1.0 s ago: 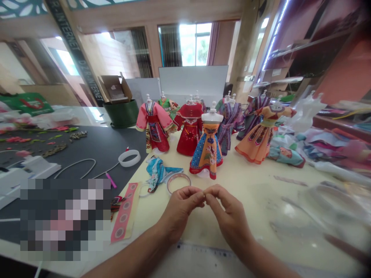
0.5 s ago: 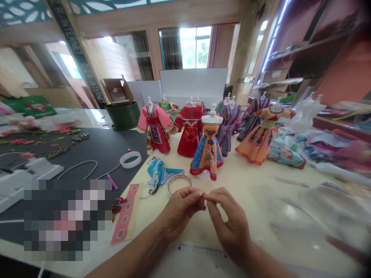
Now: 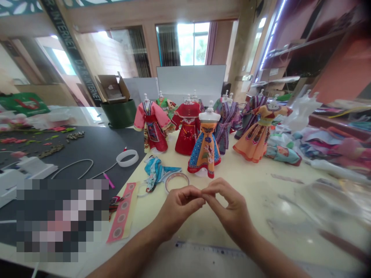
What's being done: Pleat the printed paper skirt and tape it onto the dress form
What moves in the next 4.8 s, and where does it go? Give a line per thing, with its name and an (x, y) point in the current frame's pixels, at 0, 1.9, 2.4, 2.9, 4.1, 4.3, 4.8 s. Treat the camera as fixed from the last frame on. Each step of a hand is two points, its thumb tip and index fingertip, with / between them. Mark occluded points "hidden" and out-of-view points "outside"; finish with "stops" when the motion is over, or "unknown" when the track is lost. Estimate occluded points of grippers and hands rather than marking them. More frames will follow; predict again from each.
yellow and red handled scissors: hidden outside hidden hidden (220, 205) stops
tiny piece of double-sided tape: (202, 193) hidden (207, 197) (200, 195) (194, 190) (193, 188) (190, 186)
right hand: (206, 193)/(203, 197) outside unknown

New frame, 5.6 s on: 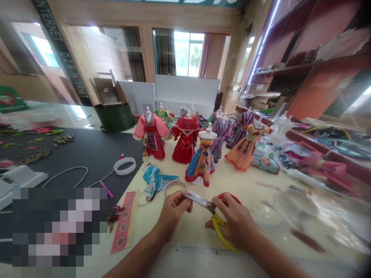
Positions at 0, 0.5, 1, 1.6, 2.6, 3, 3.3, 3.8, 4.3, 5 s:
tiny piece of double-sided tape: (189, 197) (197, 203) (200, 204) (202, 208) stops
left hand: (194, 198)/(193, 201) (198, 199)/(197, 206) (199, 206)/(202, 211) (201, 210)/(204, 219) (201, 210)/(202, 212) (203, 210)/(203, 211) (202, 209)/(203, 209) (200, 210)/(201, 212) (204, 209)/(204, 209) (200, 210)/(203, 212)
right hand: (208, 221)/(211, 204) (210, 208)/(210, 196) (203, 208)/(201, 199) (205, 207)/(203, 197) (202, 210)/(201, 201) (203, 210)/(204, 199) (203, 209)/(204, 198) stops

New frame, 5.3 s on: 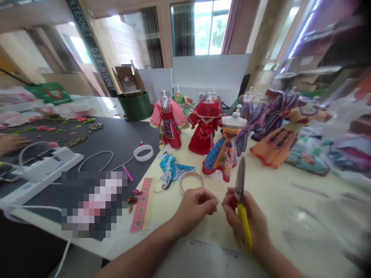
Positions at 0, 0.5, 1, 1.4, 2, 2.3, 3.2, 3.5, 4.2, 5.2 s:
yellow and red handled scissors: (241, 204) (225, 206) (224, 205) (225, 204) (226, 205) (230, 202) outside outside outside hidden
tiny piece of double-sided tape: (217, 202) (201, 187) (201, 187) (202, 186) (202, 186) (205, 187) (206, 186) (207, 186) (208, 188) (228, 189)
left hand: (219, 202)/(218, 205) (205, 187)/(203, 187) (204, 190)/(204, 187) (204, 189)/(205, 187) (204, 189)/(204, 192) (206, 186)/(205, 192) (205, 185)/(204, 187) unknown
right hand: (226, 203)/(229, 191) (217, 220)/(223, 198) (217, 212)/(223, 196) (222, 209)/(224, 195) (222, 207)/(224, 196) (223, 207)/(227, 194) outside outside outside (231, 191)/(227, 196)

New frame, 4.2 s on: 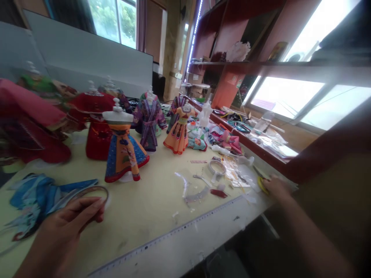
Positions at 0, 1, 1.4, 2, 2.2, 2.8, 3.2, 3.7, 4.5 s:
tiny piece of double-sided tape: (103, 201) (129, 191) (132, 194) (130, 194) (129, 193) (131, 192) (128, 194) (128, 195) (131, 192)
left hand: (108, 201)/(105, 202) (133, 190)/(132, 197) (132, 195)/(131, 202) (132, 194)/(130, 200) (130, 195)/(129, 200) (130, 194)/(130, 198) (130, 194)/(128, 201) (131, 194)/(131, 200) (133, 192)/(131, 198)
right hand: (264, 178)/(268, 178) (133, 191)/(129, 198) (135, 194)/(131, 203) (131, 193)/(129, 201) (127, 195)/(126, 200) (130, 195)/(126, 199) (131, 194)/(125, 197) (129, 194)/(127, 196) (133, 192)/(130, 195)

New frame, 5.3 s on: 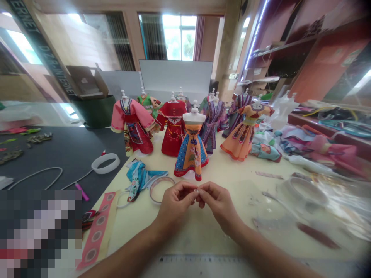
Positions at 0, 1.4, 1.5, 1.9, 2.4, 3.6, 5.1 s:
tiny piece of double-sided tape: (198, 190) (197, 189) (198, 189) (198, 190) (199, 191) (194, 187) (179, 174)
left hand: (199, 192)/(198, 190) (196, 192)/(200, 191) (196, 192)/(200, 191) (197, 193)/(201, 192) (198, 193)/(204, 193) (194, 187)/(196, 192) (179, 173)/(181, 177)

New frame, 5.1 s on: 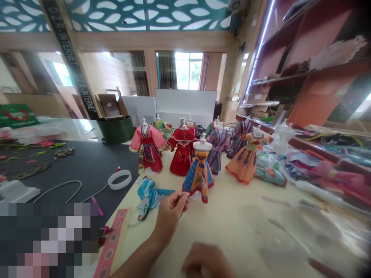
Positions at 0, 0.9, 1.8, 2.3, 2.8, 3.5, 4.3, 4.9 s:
tiny piece of double-sided tape: (188, 195) (205, 213) (207, 217) (205, 217) (201, 205) (201, 148) stops
left hand: (188, 194)/(190, 198) (200, 215)/(207, 212) (205, 219)/(211, 218) (203, 219)/(210, 218) (197, 205)/(201, 203) (199, 148)/(200, 146) stops

